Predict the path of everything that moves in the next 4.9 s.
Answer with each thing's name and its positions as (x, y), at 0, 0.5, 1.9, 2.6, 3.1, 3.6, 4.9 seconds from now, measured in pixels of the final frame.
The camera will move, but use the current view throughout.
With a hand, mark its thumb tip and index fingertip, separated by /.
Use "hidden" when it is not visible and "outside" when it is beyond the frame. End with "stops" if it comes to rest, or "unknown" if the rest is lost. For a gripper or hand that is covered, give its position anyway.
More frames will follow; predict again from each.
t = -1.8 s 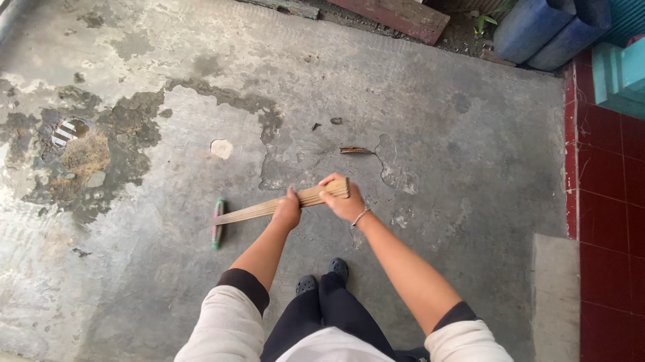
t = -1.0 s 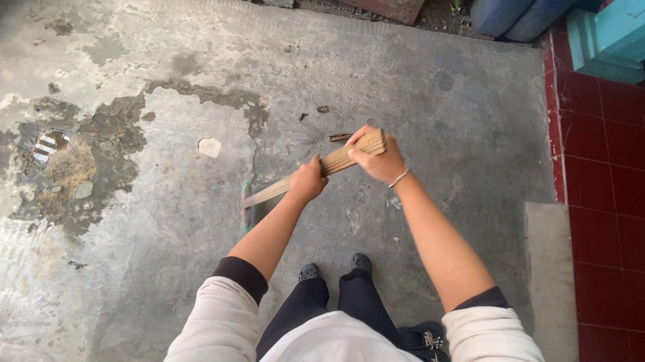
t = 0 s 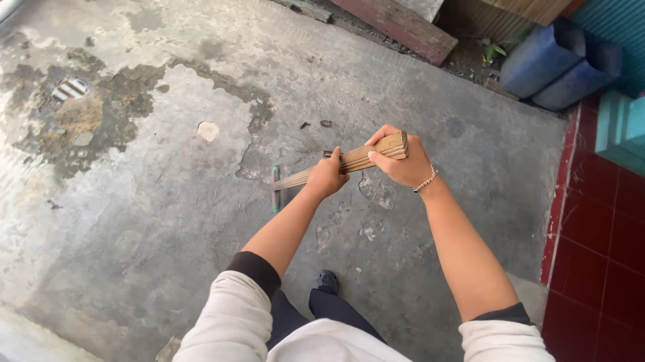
wooden-handled floor brush with green head: (317, 173) (299, 213) (346, 198) (297, 225) (385, 196) (378, 214) (367, 222)
left hand: (347, 176)/(335, 144) (328, 211)/(313, 186) (361, 198)/(351, 179) (325, 219)/(318, 208) (395, 192)/(384, 178) (384, 198)/(372, 187) (363, 219)/(350, 211)
right hand: (371, 152)/(371, 146) (358, 187)/(357, 180) (378, 183)/(376, 175) (357, 203)/(356, 197) (430, 172)/(427, 166) (427, 183)/(423, 176) (397, 218)/(393, 212)

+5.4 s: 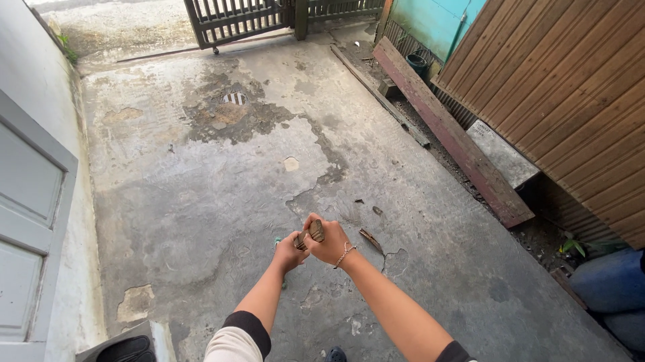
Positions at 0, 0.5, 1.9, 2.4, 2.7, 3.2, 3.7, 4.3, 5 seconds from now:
wooden-handled floor brush with green head: (299, 242) (295, 246) (397, 250) (338, 279) (369, 268) (411, 240) (342, 313) (394, 285) (371, 313)
left hand: (310, 250)/(307, 239) (306, 251)/(301, 238) (399, 259)/(389, 235) (352, 279)/(343, 254) (384, 267)/(372, 245) (410, 247)/(401, 229) (362, 307)/(355, 286) (397, 285)/(391, 265) (389, 302)/(377, 283)
right hand: (308, 236)/(309, 228) (298, 241)/(301, 233) (434, 242)/(434, 234) (392, 262)/(394, 255) (417, 244)/(416, 237) (445, 237)/(443, 229) (396, 286)/(396, 278) (428, 289)/(429, 279) (419, 283)/(417, 275)

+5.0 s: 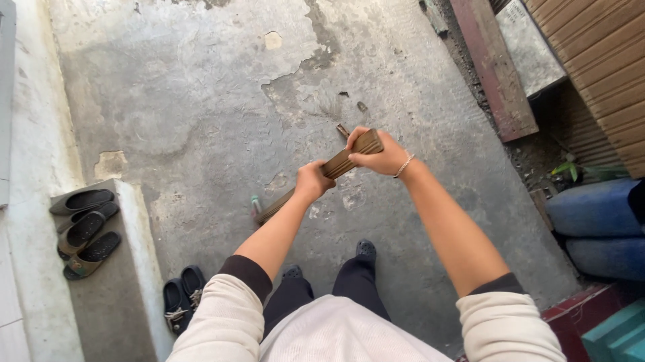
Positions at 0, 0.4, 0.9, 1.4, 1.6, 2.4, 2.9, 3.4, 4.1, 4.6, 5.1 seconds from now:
wooden-handled floor brush with green head: (307, 185) (357, 145) (313, 191) (372, 141) (372, 145) (309, 199) (358, 147) (336, 179) (406, 138) (379, 198) (414, 160)
left hand: (334, 183)/(328, 166) (369, 156)/(360, 138) (334, 189)/(325, 176) (378, 151)/(368, 136) (380, 152)/(367, 135) (335, 194)/(328, 178) (369, 154)/(361, 137) (360, 174)/(352, 157) (414, 139)/(401, 120) (392, 190)/(378, 175) (419, 161)/(402, 145)
right hand: (350, 158)/(350, 151) (382, 138)/(382, 128) (358, 161)/(357, 153) (398, 130)/(394, 122) (401, 135)/(398, 126) (358, 170)/(357, 162) (384, 149)/(381, 140) (389, 144)/(388, 137) (458, 126)/(457, 117) (427, 167)/(425, 159) (459, 162)/(456, 153)

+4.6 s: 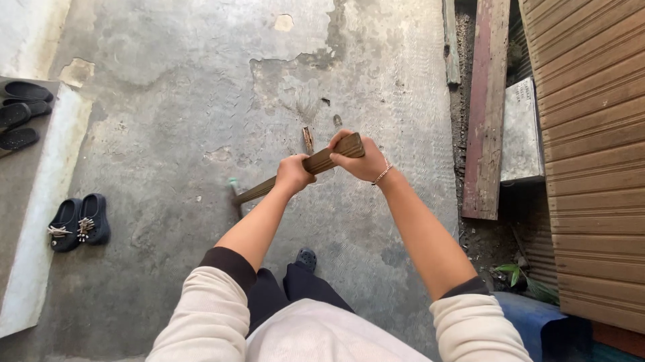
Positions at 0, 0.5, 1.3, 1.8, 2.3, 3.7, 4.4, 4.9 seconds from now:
wooden-handled floor brush with green head: (288, 175) (324, 148) (303, 180) (325, 174) (371, 199) (337, 106) (337, 139) (341, 106)
left hand: (314, 181)/(310, 162) (342, 160)/(334, 138) (324, 190)/(318, 176) (343, 186)/(342, 163) (387, 217)/(390, 207) (337, 131)/(351, 119) (338, 164)/(350, 153) (333, 128)/(337, 120)
right hand: (332, 158)/(333, 150) (346, 156)/(345, 145) (330, 162)/(329, 153) (337, 177)/(338, 167) (365, 190)/(377, 181) (343, 80)/(347, 71) (327, 107)/(337, 97) (352, 76)/(357, 73)

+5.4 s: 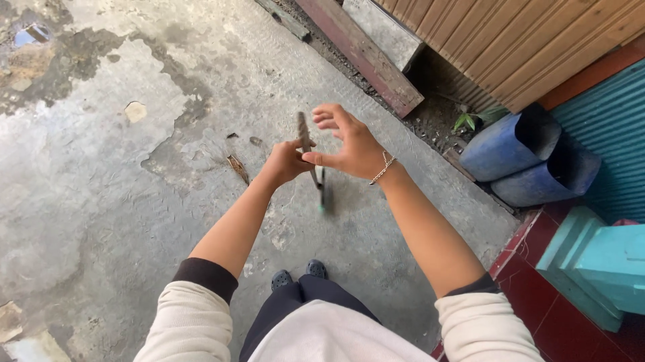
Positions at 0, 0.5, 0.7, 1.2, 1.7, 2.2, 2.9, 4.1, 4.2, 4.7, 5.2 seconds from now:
wooden-handled floor brush with green head: (310, 161) (299, 156) (299, 161) (293, 157) (255, 169) (169, 147) (259, 167) (191, 154) (204, 154) (258, 153) (309, 167)
left hand: (312, 163)/(312, 145) (286, 149)/(278, 129) (276, 141)/(273, 130) (285, 152)/(271, 120) (198, 144)/(206, 137) (65, 126)/(90, 115) (180, 176)/(197, 160) (113, 185)/(116, 166) (138, 183)/(139, 174) (236, 158)/(252, 167) (259, 160)/(269, 162)
right hand: (308, 158)/(317, 113) (306, 192)/(312, 158) (296, 179)/(309, 149) (298, 165)/(303, 156) (248, 168)/(252, 159) (161, 156)/(164, 138) (253, 173)/(272, 177) (170, 178)/(186, 167) (187, 177)/(200, 163) (258, 171)/(267, 160) (340, 185)/(346, 181)

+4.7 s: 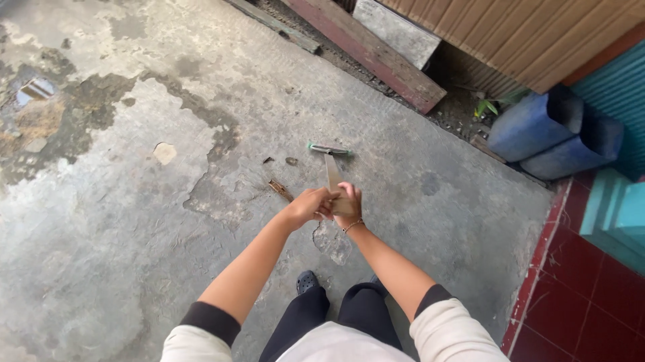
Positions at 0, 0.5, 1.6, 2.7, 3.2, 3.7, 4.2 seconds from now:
wooden-handled floor brush with green head: (334, 183) (383, 186) (305, 246) (339, 224) (377, 179) (272, 235) (316, 201)
left hand: (326, 193)/(337, 198) (324, 188)/(331, 188) (319, 238)/(309, 228) (349, 217)/(333, 207) (379, 179)/(362, 168) (292, 228)/(287, 216) (336, 199)/(327, 185)
right hand: (329, 200)/(337, 187) (421, 197)/(425, 192) (349, 212)/(345, 208) (385, 189)/(383, 184) (409, 165)/(406, 159) (330, 205)/(328, 199) (355, 182)/(354, 177)

